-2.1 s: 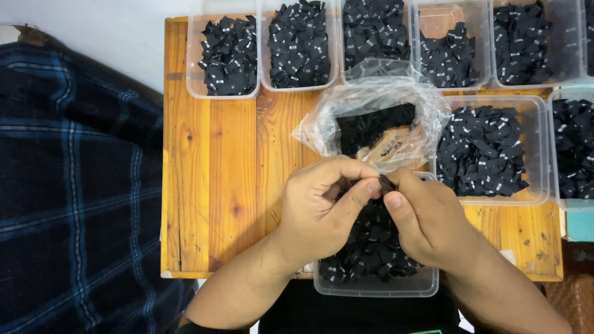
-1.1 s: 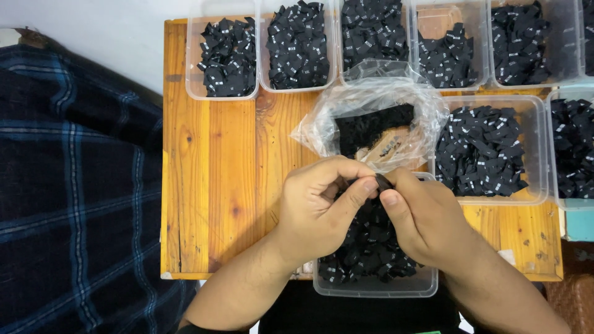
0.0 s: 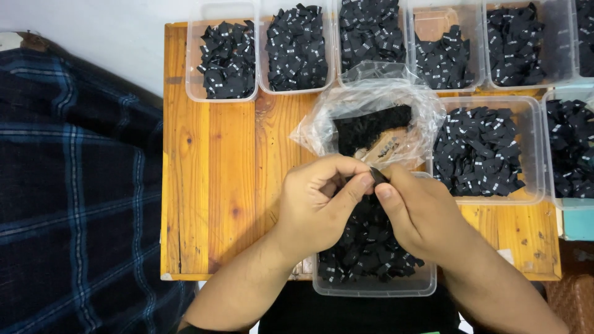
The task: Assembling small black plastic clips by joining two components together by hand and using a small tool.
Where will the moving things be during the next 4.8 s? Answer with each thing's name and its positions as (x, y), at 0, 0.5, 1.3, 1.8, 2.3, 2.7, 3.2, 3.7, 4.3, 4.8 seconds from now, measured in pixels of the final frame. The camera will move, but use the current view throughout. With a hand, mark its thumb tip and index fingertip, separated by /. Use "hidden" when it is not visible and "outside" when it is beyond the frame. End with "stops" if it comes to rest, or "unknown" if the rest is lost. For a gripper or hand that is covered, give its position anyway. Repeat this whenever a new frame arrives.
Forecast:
small black thread snips: (381, 177) (373, 169) (421, 155) (420, 154) (500, 145) outside outside outside (454, 170) (436, 170)
small black fabric label: (370, 172) (366, 164) (361, 158) (373, 168) (433, 147) outside hidden hidden hidden hidden
left hand: (370, 173)/(374, 174) (363, 166)/(368, 168) (344, 163)/(366, 147) (356, 174)/(379, 151) (353, 169)/(366, 154) (339, 162)/(350, 158) (336, 176)/(366, 183) (342, 167)/(364, 169) (340, 196)/(345, 190) (353, 190)/(381, 180)
right hand: (387, 186)/(380, 198) (383, 176)/(375, 194) (389, 162)/(381, 146) (386, 161)/(385, 152) (447, 145)/(452, 144) outside outside outside (441, 161)/(445, 148) (417, 162)/(423, 151)

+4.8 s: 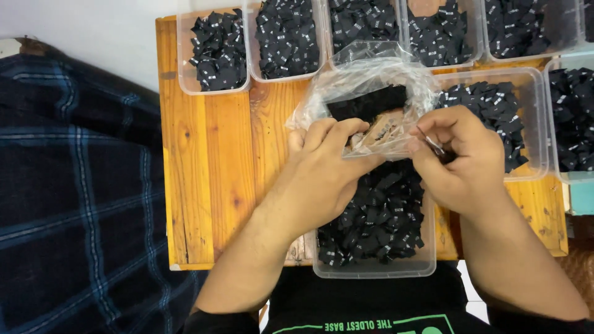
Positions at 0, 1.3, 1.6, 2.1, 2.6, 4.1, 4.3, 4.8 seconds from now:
small black thread snips: (436, 148) (406, 179) (408, 175) (424, 185) (433, 171) (438, 150) (435, 143) (440, 127)
small black fabric label: hidden hidden (375, 174) (381, 180) (385, 175) (394, 171) (390, 163) (393, 151)
left hand: (352, 173)/(380, 161) (364, 173)/(368, 167) (369, 178)/(369, 169) (378, 186)/(381, 169) (375, 184)/(380, 162) (376, 203)/(387, 186) (379, 202)/(380, 198) (369, 195)/(384, 188)
right hand: (417, 141)/(422, 130) (374, 204)/(386, 169) (382, 181)/(386, 171) (400, 182)/(390, 176) (399, 179)/(395, 152) (399, 172)/(402, 131) (397, 165)/(401, 126) (399, 151)/(403, 116)

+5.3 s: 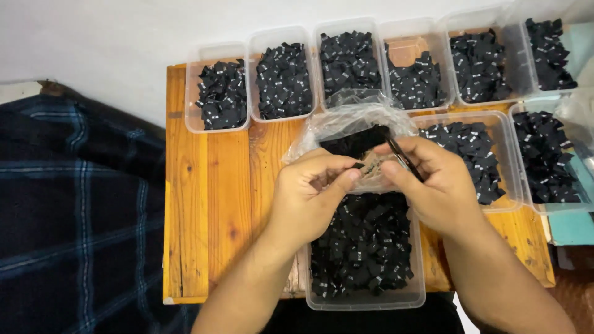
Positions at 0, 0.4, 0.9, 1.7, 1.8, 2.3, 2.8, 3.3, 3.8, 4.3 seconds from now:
small black thread snips: (404, 160) (388, 173) (385, 187) (378, 188) (378, 188) (378, 191) (376, 192) (375, 193) stops
small black fabric label: (357, 166) (358, 170) (357, 177) (359, 183) (359, 184) (360, 186) (360, 187) (359, 188) stops
left hand: (358, 172)/(359, 168) (356, 175)/(363, 167) (354, 180)/(360, 176) (356, 185)/(361, 185) (356, 185)/(361, 185) (359, 188)/(362, 188) (359, 189)/(362, 192) stops
right hand: (386, 166)/(380, 149) (395, 184)/(381, 177) (384, 196)/(378, 184) (384, 198)/(375, 197) (383, 197)/(374, 196) (382, 200)/(378, 202) (380, 203)/(374, 202) (380, 203)/(376, 203) (379, 204)/(379, 205) (378, 205)/(381, 208)

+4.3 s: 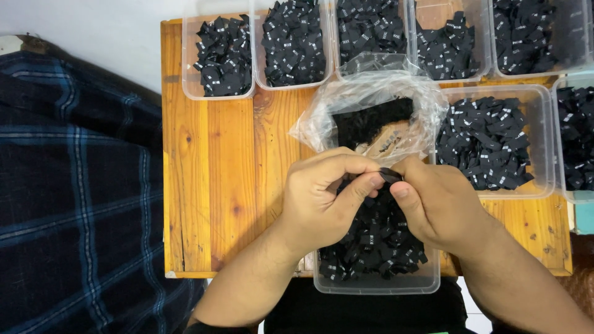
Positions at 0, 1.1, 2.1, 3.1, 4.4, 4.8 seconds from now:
small black thread snips: (391, 176) (386, 177) (388, 147) (423, 172) (431, 165) (431, 168)
small black fabric label: (379, 173) (373, 175) (368, 154) (372, 153) (383, 169) (388, 176)
left hand: (379, 175)/(383, 177) (374, 175)/(375, 183) (367, 157)/(371, 159) (369, 165)/(368, 126) (379, 181)/(374, 173) (385, 183)/(379, 174)
right hand: (398, 189)/(399, 190) (393, 189)/(403, 194) (395, 155)/(402, 177) (383, 177)/(387, 164) (398, 179)/(395, 167) (393, 178)/(395, 176)

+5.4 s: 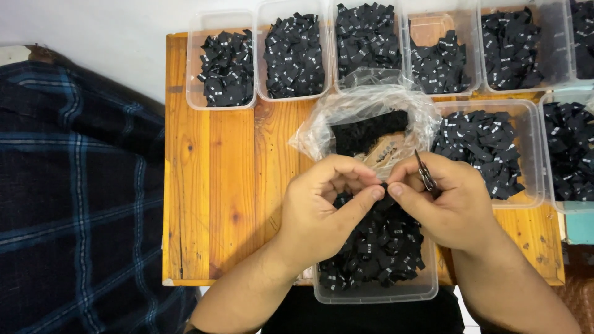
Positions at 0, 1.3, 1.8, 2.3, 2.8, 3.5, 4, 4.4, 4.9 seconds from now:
small black thread snips: (427, 177) (384, 185) (383, 190) (380, 191) (382, 192) (384, 188) (387, 183) (411, 178) (436, 167)
small black fabric label: (384, 186) (359, 176) (358, 184) (357, 183) (359, 184) (360, 182) (370, 177) (358, 161) (373, 173)
left hand: (381, 190)/(373, 177) (361, 182)/(363, 180) (360, 187)/(361, 191) (360, 186)/(358, 190) (361, 187)/(361, 191) (362, 184)/(361, 188) (365, 181)/(371, 172) (351, 172)/(359, 150) (369, 182)/(376, 163)
right hand: (393, 186)/(393, 187) (391, 196)/(387, 201) (389, 202)/(383, 200) (387, 202)/(392, 210) (387, 204)/(387, 204) (390, 198)/(386, 201) (393, 195)/(389, 190) (394, 190)/(394, 163) (403, 170)/(403, 159)

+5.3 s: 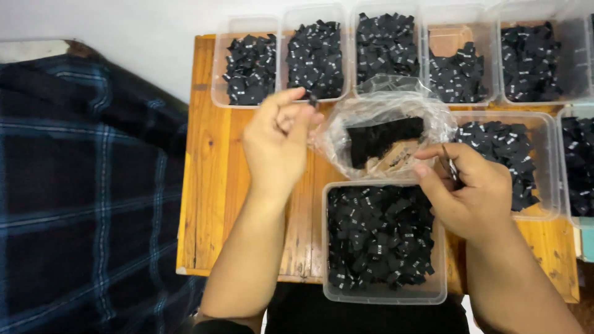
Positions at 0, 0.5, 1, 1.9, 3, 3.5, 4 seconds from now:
small black thread snips: (451, 168) (462, 169) (458, 161) (456, 165) (416, 213) (442, 186) (450, 158)
small black fabric label: hidden hidden hidden hidden (379, 215) (401, 180) (395, 148)
left hand: (309, 111)/(306, 97) (316, 109)/(322, 104) (349, 203)/(361, 204) (357, 210)/(343, 215) (372, 218)/(367, 222) (402, 201)/(404, 171) (392, 153)/(393, 150)
right hand: (423, 165)/(422, 155) (431, 161)/(431, 151) (431, 153)/(431, 148) (427, 158)/(425, 153) (391, 224)/(382, 202) (407, 184)/(409, 185) (453, 166)/(426, 163)

